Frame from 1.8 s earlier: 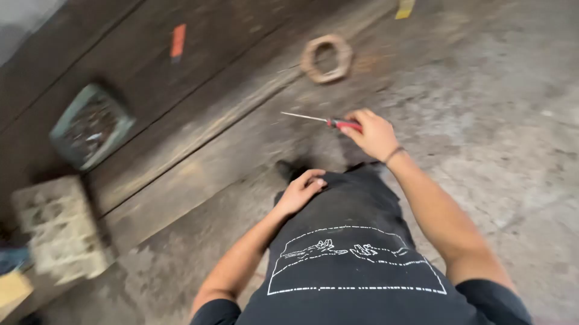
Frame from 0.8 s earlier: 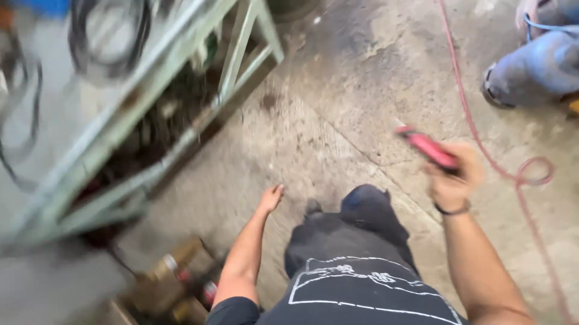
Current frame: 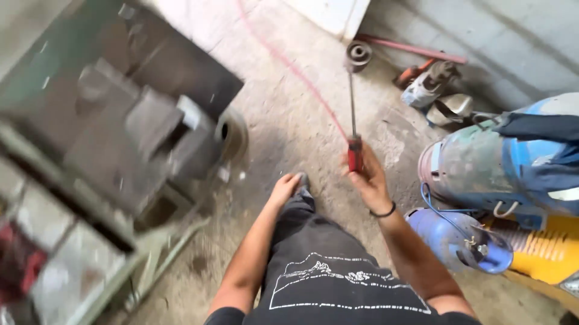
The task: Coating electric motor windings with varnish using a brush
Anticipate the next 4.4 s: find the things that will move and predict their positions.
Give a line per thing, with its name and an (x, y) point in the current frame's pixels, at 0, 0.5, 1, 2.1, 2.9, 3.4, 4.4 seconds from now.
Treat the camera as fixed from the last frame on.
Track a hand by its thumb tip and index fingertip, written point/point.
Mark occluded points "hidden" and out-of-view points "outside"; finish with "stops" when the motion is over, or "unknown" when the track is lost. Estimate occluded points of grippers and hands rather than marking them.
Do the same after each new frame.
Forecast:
red-handled screwdriver: (355, 143) outside outside hidden outside outside outside
left hand: (300, 175)/(300, 175) (294, 12)/(299, 10) outside unknown
right hand: (353, 170)/(358, 140) outside outside outside outside outside outside

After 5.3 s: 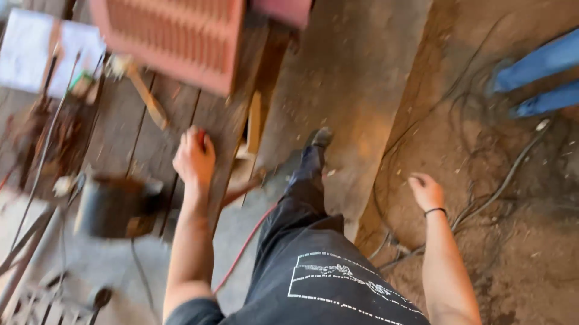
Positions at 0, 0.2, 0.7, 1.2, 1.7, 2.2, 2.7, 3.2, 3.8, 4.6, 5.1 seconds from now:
red-handled screwdriver: (201, 143) (233, 106) stops
left hand: (214, 141)/(204, 133) (318, 127)/(319, 122) outside outside outside outside outside outside outside outside outside
right hand: (410, 179)/(413, 175) (401, 120)/(402, 116) (439, 103)/(434, 100) outside outside outside outside outside outside outside outside

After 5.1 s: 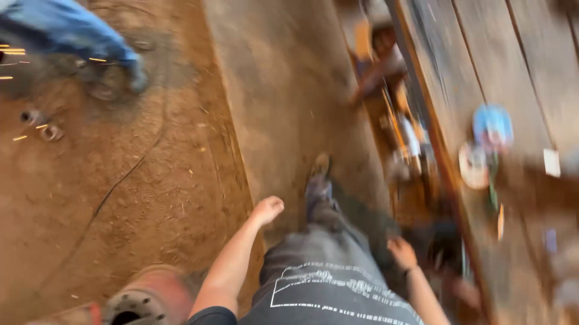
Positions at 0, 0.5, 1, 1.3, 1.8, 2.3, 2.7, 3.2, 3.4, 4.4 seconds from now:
left hand: (283, 203)/(283, 200) (251, 127)/(252, 129) outside outside outside outside outside outside outside outside
right hand: (386, 236)/(387, 234) (337, 31)/(336, 33) outside outside outside outside outside outside outside outside

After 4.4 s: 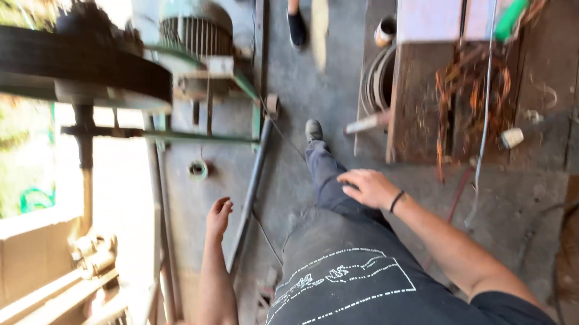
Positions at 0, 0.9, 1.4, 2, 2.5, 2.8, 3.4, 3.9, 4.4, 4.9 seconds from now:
left hand: (231, 201)/(231, 198) (258, 35)/(261, 39) outside outside outside outside outside outside outside outside
right hand: (343, 188)/(338, 179) outside outside outside outside outside outside outside outside outside

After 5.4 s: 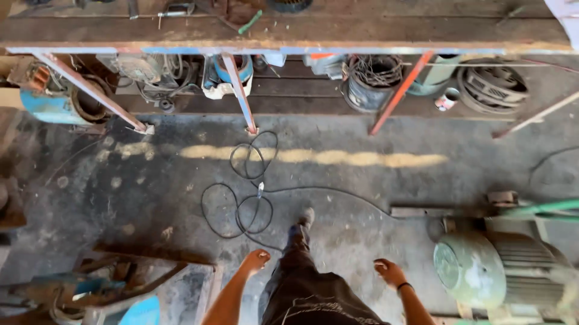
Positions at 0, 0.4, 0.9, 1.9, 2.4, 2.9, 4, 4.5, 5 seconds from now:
left hand: (275, 253)/(275, 253) (333, 157)/(332, 161) (484, 115)/(483, 119) outside outside outside unknown
right hand: (377, 264)/(376, 261) (415, 233)/(413, 233) (478, 201)/(476, 205) outside outside outside unknown

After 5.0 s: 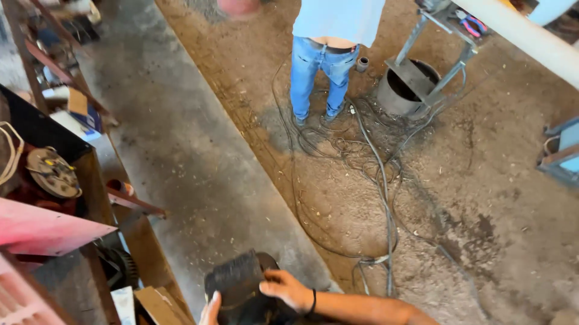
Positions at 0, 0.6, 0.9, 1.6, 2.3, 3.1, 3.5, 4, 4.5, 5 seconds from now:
dark cylindrical motor stator with cord: (241, 287) (201, 124) (194, 63) outside outside outside outside outside outside outside
left hand: (234, 309)/(217, 294) (186, 120)/(194, 126) (182, 61)/(189, 67) outside outside outside outside outside outside outside
right hand: (262, 287)/(255, 287) (219, 128)/(216, 133) (211, 68)/(208, 74) outside outside outside outside outside outside outside

